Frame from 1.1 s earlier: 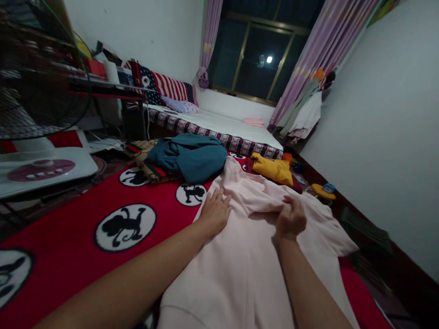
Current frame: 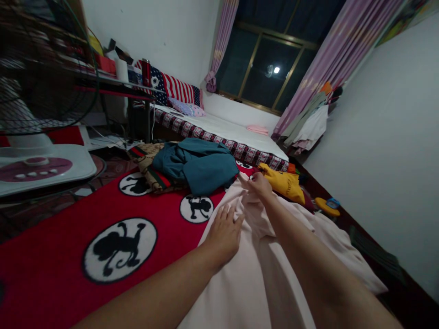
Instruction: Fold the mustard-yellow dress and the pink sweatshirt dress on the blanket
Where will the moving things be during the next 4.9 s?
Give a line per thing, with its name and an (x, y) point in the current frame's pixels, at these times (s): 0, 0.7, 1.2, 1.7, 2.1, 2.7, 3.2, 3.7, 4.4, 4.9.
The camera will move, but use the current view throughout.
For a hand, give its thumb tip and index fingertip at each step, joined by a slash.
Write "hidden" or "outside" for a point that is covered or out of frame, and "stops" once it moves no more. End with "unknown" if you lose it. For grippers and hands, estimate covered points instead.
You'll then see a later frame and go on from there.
pale pink sweatshirt dress: (261, 263) (261, 260) (254, 262) (248, 265) (272, 269) (274, 278) (261, 269) (252, 261) (257, 264) (269, 279)
teal garment: (199, 164) (199, 164) (196, 155) (193, 160) stops
right hand: (244, 179)/(252, 178) (235, 178)/(238, 164) (225, 135)/(222, 132) (197, 167)/(193, 162) (291, 201)/(292, 195) (312, 239)/(315, 239) (249, 193)/(252, 192) (240, 173)/(241, 175) (245, 186)/(243, 179) (297, 242)/(300, 236)

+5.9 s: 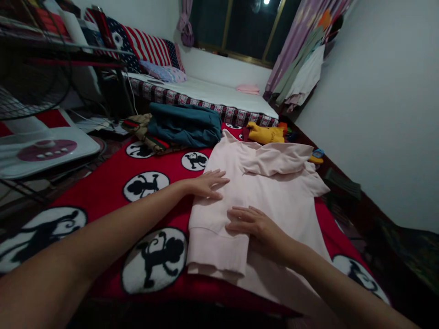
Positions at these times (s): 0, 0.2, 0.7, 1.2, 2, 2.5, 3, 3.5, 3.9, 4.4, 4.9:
pale pink sweatshirt dress: (259, 199) (261, 197) (262, 194) (259, 192) (259, 192) (259, 192) (257, 192) (257, 194) (254, 193) stops
left hand: (221, 197)/(230, 182) (199, 214)/(217, 213) (191, 231)/(206, 241) (225, 142)/(229, 143) (225, 141)/(221, 137) (233, 138)/(224, 140) (229, 150)/(228, 141) (216, 163)/(213, 160) (234, 172)/(233, 162) (235, 171)/(230, 157) (218, 150)/(219, 146)
right hand: (244, 237)/(226, 232) (242, 242)/(223, 230) (254, 231)/(233, 234) (218, 202)/(213, 190) (218, 199)/(214, 190) (219, 203)/(215, 187) (216, 199)/(219, 182) (225, 190)/(225, 181) (262, 173)/(262, 165) (302, 159)/(300, 155) (275, 130)/(272, 125)

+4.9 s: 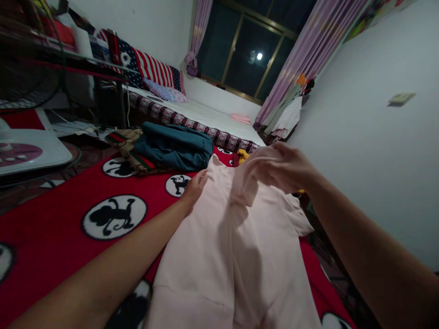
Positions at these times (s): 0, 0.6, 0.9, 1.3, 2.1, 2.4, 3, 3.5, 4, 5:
pale pink sweatshirt dress: (237, 228) (240, 228) (240, 228) (239, 231) (243, 225) (245, 224) (247, 221) (245, 224) (242, 230) (239, 235)
left hand: (206, 176)/(208, 171) (205, 178)/(205, 174) (205, 180)/(206, 176) (207, 181)/(209, 177) (213, 179)/(215, 171) (227, 164)/(219, 152) (222, 165)/(224, 162) (220, 186)/(221, 177) (215, 205)/(213, 192) (225, 211)/(222, 195)
right hand: (264, 168)/(261, 161) (206, 261)/(202, 238) (207, 262)/(198, 249) (241, 234)/(235, 227) (197, 240)/(195, 218) (197, 240)/(195, 217) (197, 239)/(196, 216) (197, 237)/(196, 215) (221, 212)/(215, 214) (222, 236)/(224, 216)

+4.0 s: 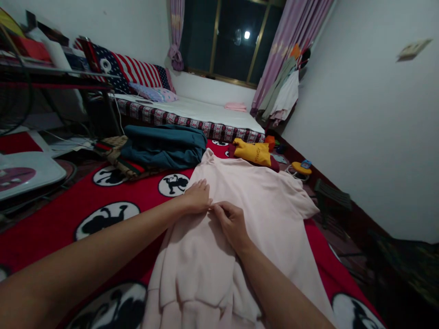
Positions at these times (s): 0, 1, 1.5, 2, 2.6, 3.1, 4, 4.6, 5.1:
pale pink sweatshirt dress: (241, 221) (239, 226) (239, 228) (239, 229) (228, 233) (228, 231) (224, 233) (216, 228) (223, 218)
left hand: (212, 199)/(210, 186) (222, 204)/(219, 188) (221, 203)/(219, 189) (220, 202)/(219, 189) (220, 204)/(225, 202) (209, 195)/(214, 183) (210, 142)/(213, 137) (222, 191)/(227, 184) (232, 203)/(234, 190)
right hand: (215, 206)/(209, 209) (221, 230)/(222, 209) (311, 193)/(308, 188) (324, 170)/(313, 170) (263, 235)/(258, 225) (291, 275)/(287, 263) (270, 264)/(262, 246) (224, 257)/(221, 230) (253, 171)/(256, 164)

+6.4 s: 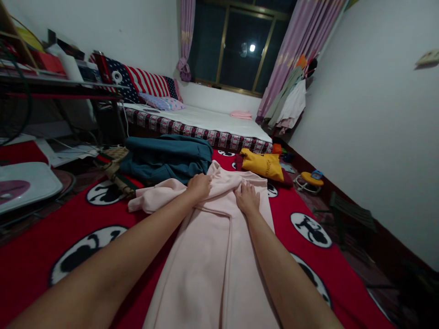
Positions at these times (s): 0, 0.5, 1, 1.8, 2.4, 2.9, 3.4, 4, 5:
pale pink sweatshirt dress: (221, 241) (222, 240) (223, 239) (226, 261) (223, 262) (221, 253) (222, 273) (224, 275) (231, 244)
left hand: (210, 185)/(211, 181) (216, 174)/(219, 173) (234, 206)/(232, 192) (239, 323)/(248, 273) (180, 324)/(185, 311) (146, 197)/(133, 205) (171, 168)/(165, 167) (234, 294)/(232, 286) (254, 238)/(252, 227)
right hand: (237, 189)/(243, 182) (236, 189)/(242, 183) (239, 188)/(250, 184) (254, 261)/(256, 236) (211, 240)/(214, 222) (219, 239)/(214, 231) (228, 232)/(224, 224) (252, 225)/(255, 213) (264, 193)/(268, 183)

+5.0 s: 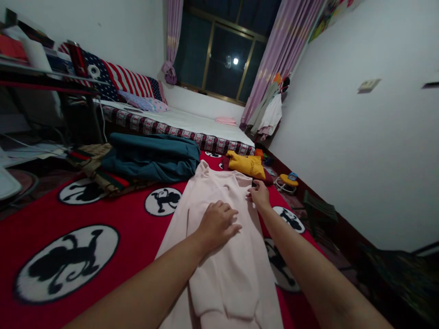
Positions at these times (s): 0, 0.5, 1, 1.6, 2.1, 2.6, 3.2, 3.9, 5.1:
pale pink sweatshirt dress: (219, 238) (218, 234) (220, 235) (219, 240) (217, 252) (217, 254) (216, 260) (218, 261) (227, 196)
left hand: (241, 227)/(240, 218) (240, 231)/(241, 233) (249, 238)/(248, 237) (222, 205)/(228, 201) (230, 212)/(232, 201) (237, 237)/(239, 218) (206, 219)/(214, 206) (141, 322)/(175, 298) (198, 165)/(190, 166)

